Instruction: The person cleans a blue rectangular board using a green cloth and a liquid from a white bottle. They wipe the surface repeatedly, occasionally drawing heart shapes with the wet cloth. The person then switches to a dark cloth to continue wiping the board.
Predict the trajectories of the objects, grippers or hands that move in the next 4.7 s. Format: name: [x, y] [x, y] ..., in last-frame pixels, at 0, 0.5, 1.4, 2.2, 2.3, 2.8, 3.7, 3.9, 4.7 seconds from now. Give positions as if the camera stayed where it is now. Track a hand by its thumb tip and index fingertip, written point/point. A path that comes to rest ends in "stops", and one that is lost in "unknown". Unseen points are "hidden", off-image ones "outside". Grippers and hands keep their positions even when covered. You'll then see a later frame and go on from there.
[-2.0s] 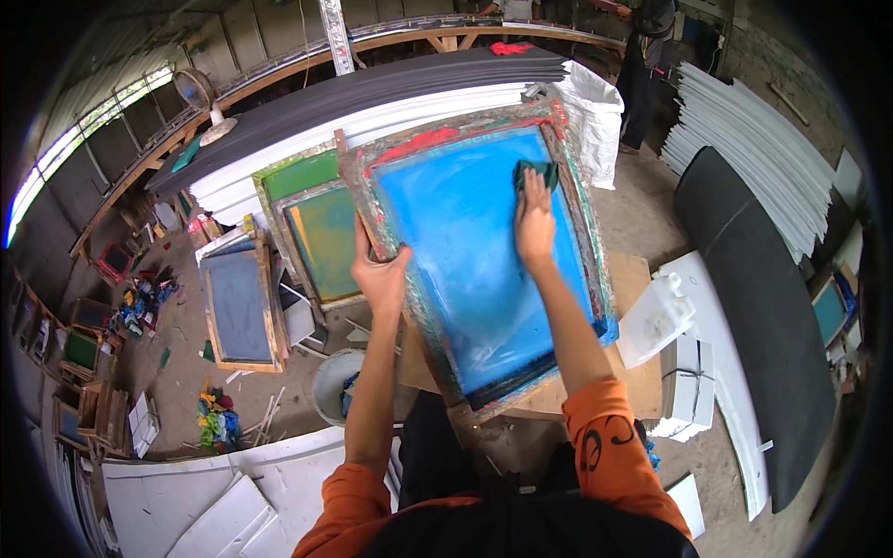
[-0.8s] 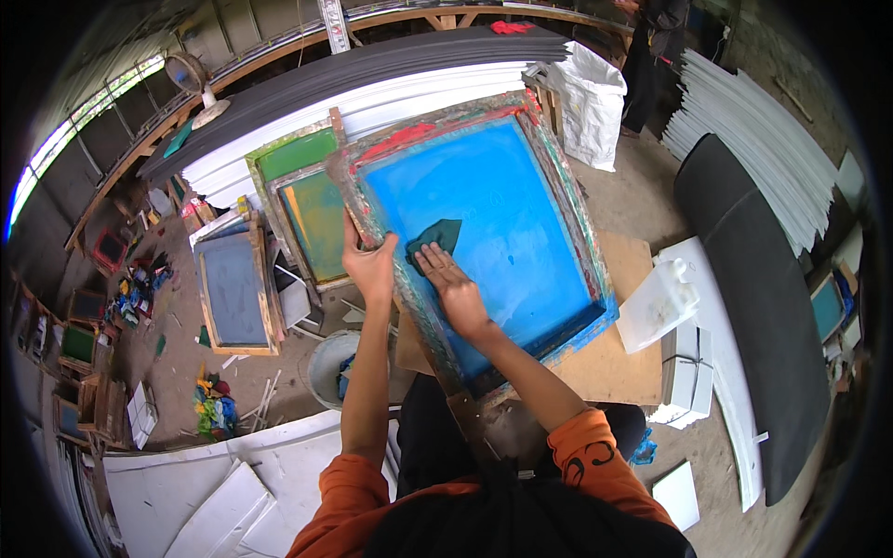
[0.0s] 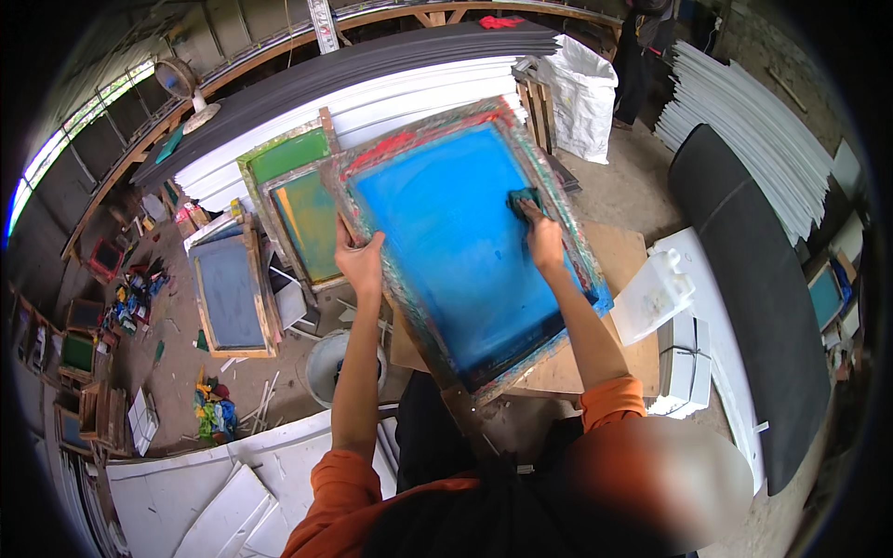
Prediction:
blue printing screen with wooden frame: [463, 248] [463, 278] [470, 272] stops
dark green cloth: [523, 202] [509, 245] [598, 346] [593, 361] stops
lime green cloth: hidden hidden [357, 367] [357, 367] [357, 367] [354, 365] [298, 348] [287, 343] [296, 347]
left hand: [380, 233]/[342, 210] [378, 258]/[357, 248] [590, 355]/[599, 315] [258, 379]/[258, 361] [254, 382]/[256, 368] [345, 379]/[341, 368] [297, 360]/[290, 357] [282, 356]/[280, 357] [292, 348]/[284, 344]
right hand: [532, 223]/[523, 202] [524, 249]/[523, 241] [612, 341]/[611, 329] [296, 331]/[292, 327] [294, 332]/[294, 328] [375, 374]/[371, 364] [306, 337]/[309, 336] [293, 335]/[296, 332] [293, 332]/[304, 334]

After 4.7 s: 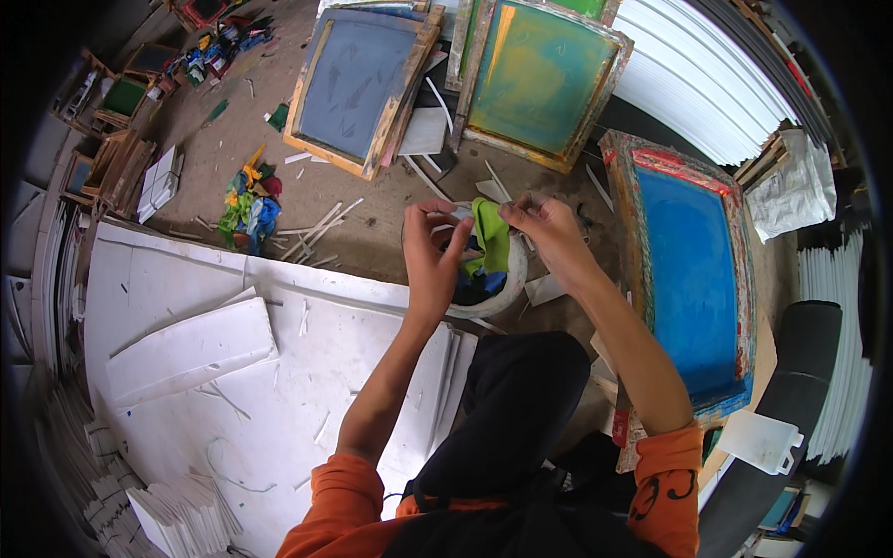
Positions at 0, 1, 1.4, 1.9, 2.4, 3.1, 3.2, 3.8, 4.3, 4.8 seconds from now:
blue printing screen with wooden frame: [687, 282] [687, 282] [687, 282] [687, 282] [647, 251] [738, 240] [759, 258] [772, 273] [772, 278] [748, 254]
lime green cloth: [488, 234] [571, 190] [770, 284] [719, 347] [694, 339] [816, 327] [835, 318] [840, 292] [666, 420] [666, 420]
left hand: [473, 225]/[459, 209] [489, 223]/[477, 185] [766, 289]/[787, 234] [698, 280]/[691, 233] [608, 214]/[571, 191] [724, 192]/[715, 123] [760, 226]/[757, 146] [764, 252]/[778, 175] [767, 244]/[779, 169] [741, 213]/[739, 149]
right hand: [501, 210]/[505, 219] [600, 168]/[616, 182] [817, 269]/[816, 281] [731, 350]/[743, 335] [726, 350]/[724, 339] [809, 325]/[826, 322] [833, 306]/[844, 307] [805, 280]/[840, 267] [817, 320]/[828, 304] [688, 362]/[696, 345]

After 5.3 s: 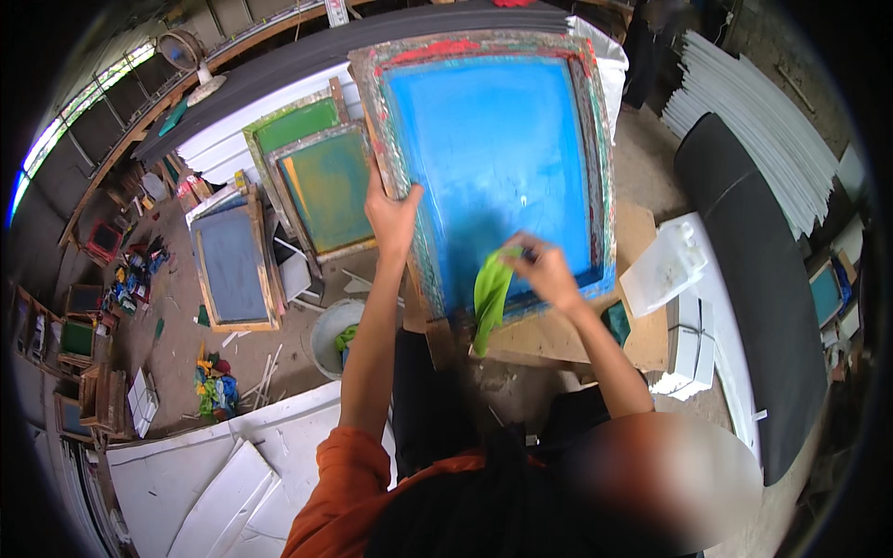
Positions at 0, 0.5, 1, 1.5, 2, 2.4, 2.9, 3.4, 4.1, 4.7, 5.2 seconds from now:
blue printing screen with wooden frame: [495, 181] [499, 176] [498, 170] [504, 168] [503, 167] [503, 168] [506, 171] [507, 170] [507, 168] [514, 160] [513, 160]
lime green cloth: [491, 293] [483, 139] [470, 137] [465, 138] [459, 151] [461, 149] [450, 175] [449, 166] [497, 184] [528, 141] [518, 139]
left hand: [415, 186]/[378, 156] [417, 205]/[372, 168] [417, 216]/[366, 173] [418, 215]/[369, 171] [416, 210]/[369, 169] [416, 210]/[370, 169] [419, 211]/[372, 169] [420, 215]/[373, 171] [414, 207]/[374, 169] [413, 192]/[385, 161] [413, 196]/[383, 164]
right hand: [502, 262]/[505, 253] [493, 129]/[498, 113] [472, 165]/[464, 136] [471, 170]/[455, 149] [460, 185]/[446, 161] [465, 177]/[453, 153] [459, 207]/[448, 183] [455, 196]/[439, 179] [487, 205]/[472, 187] [526, 173]/[515, 148] [517, 173]/[506, 148]

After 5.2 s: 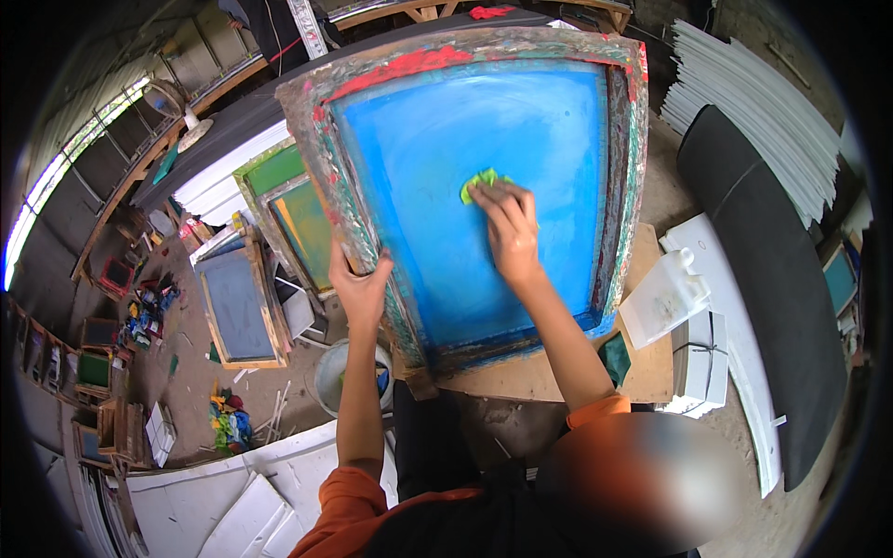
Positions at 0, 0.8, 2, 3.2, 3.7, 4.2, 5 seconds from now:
blue printing screen with wooden frame: [483, 204] [483, 204] [487, 204] [474, 198] stops
lime green cloth: [479, 186] [483, 188] [464, 151] [535, 210] [524, 159] [526, 202] [535, 196]
left hand: [383, 252]/[349, 220] [384, 254]/[353, 221] [384, 253]/[353, 222] [373, 252]/[337, 227] [364, 256]/[321, 234] [370, 254]/[334, 232] [371, 252]/[335, 231]
right hand: [492, 215]/[474, 190] [502, 210]/[485, 190] [487, 188]/[460, 152] [548, 256]/[535, 207] [528, 203]/[517, 158] [522, 236]/[513, 192] [507, 230]/[529, 188]

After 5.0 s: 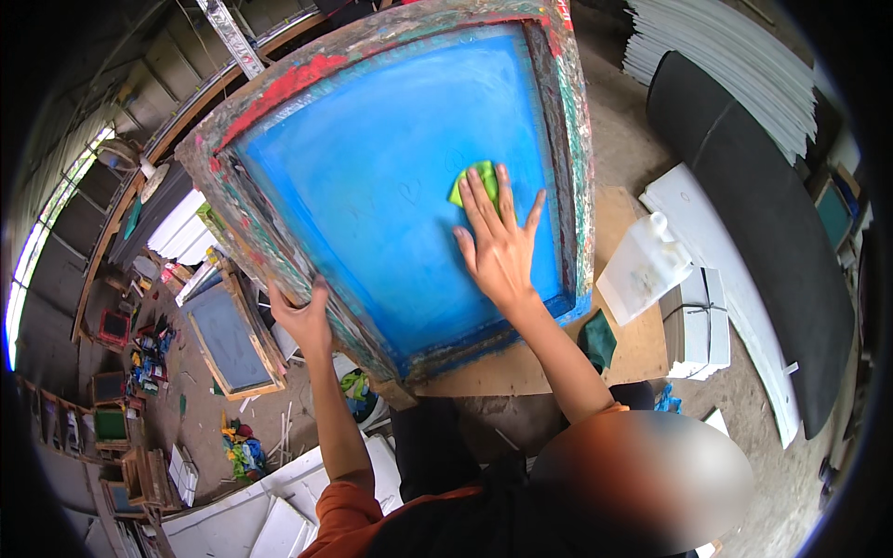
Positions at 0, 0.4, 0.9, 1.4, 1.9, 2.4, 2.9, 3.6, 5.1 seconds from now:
blue printing screen with wooden frame: [410, 193] [410, 191] [410, 193] [413, 198] [414, 199] [418, 198] [421, 203] [427, 194] [436, 202]
lime green cloth: [474, 186] [479, 179] [478, 155] [482, 102] [445, 118] [442, 122] [438, 127] [395, 145] [417, 111]
left hand: [317, 277]/[281, 262] [318, 278]/[282, 260] [317, 282]/[278, 262] [321, 280]/[279, 262] [325, 277]/[286, 257] [327, 277]/[292, 255] [331, 276]/[293, 251] [332, 273]/[297, 246] [342, 258]/[299, 223]
right hand: [451, 227]/[465, 178] [454, 218]/[461, 172] [459, 196]/[479, 145] [429, 129]/[475, 78] [409, 153]/[427, 102] unknown

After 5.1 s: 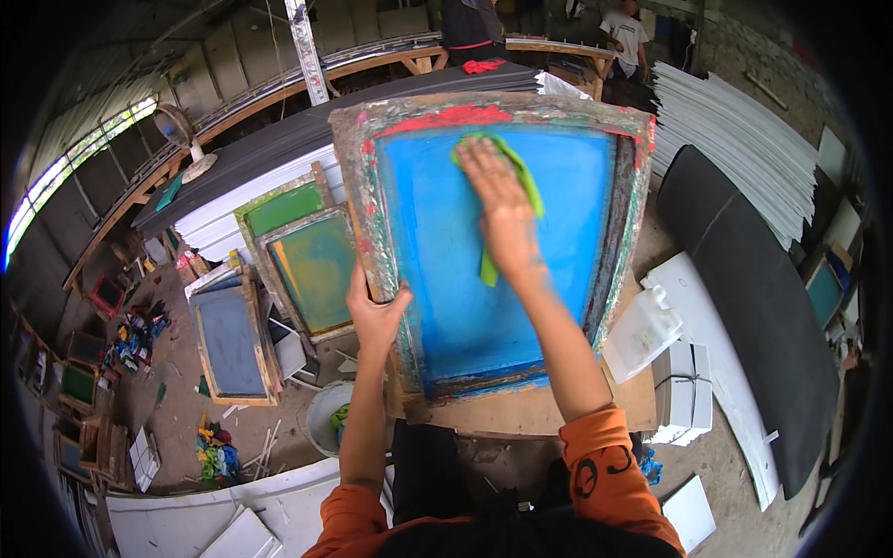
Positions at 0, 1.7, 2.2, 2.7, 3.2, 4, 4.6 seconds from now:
blue printing screen with wooden frame: [491, 254] [470, 241] [467, 244] [474, 248] [467, 259] [469, 259] [474, 261]
lime green cloth: [500, 179] [571, 201] [553, 265] [522, 319] [544, 289] [484, 325] [537, 317]
left hand: [401, 285]/[371, 245] [377, 288]/[340, 265] [378, 287]/[336, 265] [383, 284]/[355, 255] [389, 278]/[361, 247] [392, 274]/[368, 245] [410, 319]/[370, 279]
right hand: [490, 192]/[465, 150] [571, 234]/[571, 199] [542, 288]/[547, 266] [506, 319]/[499, 303] [499, 290]/[523, 265] [452, 353]/[457, 328] [510, 334]/[526, 313]

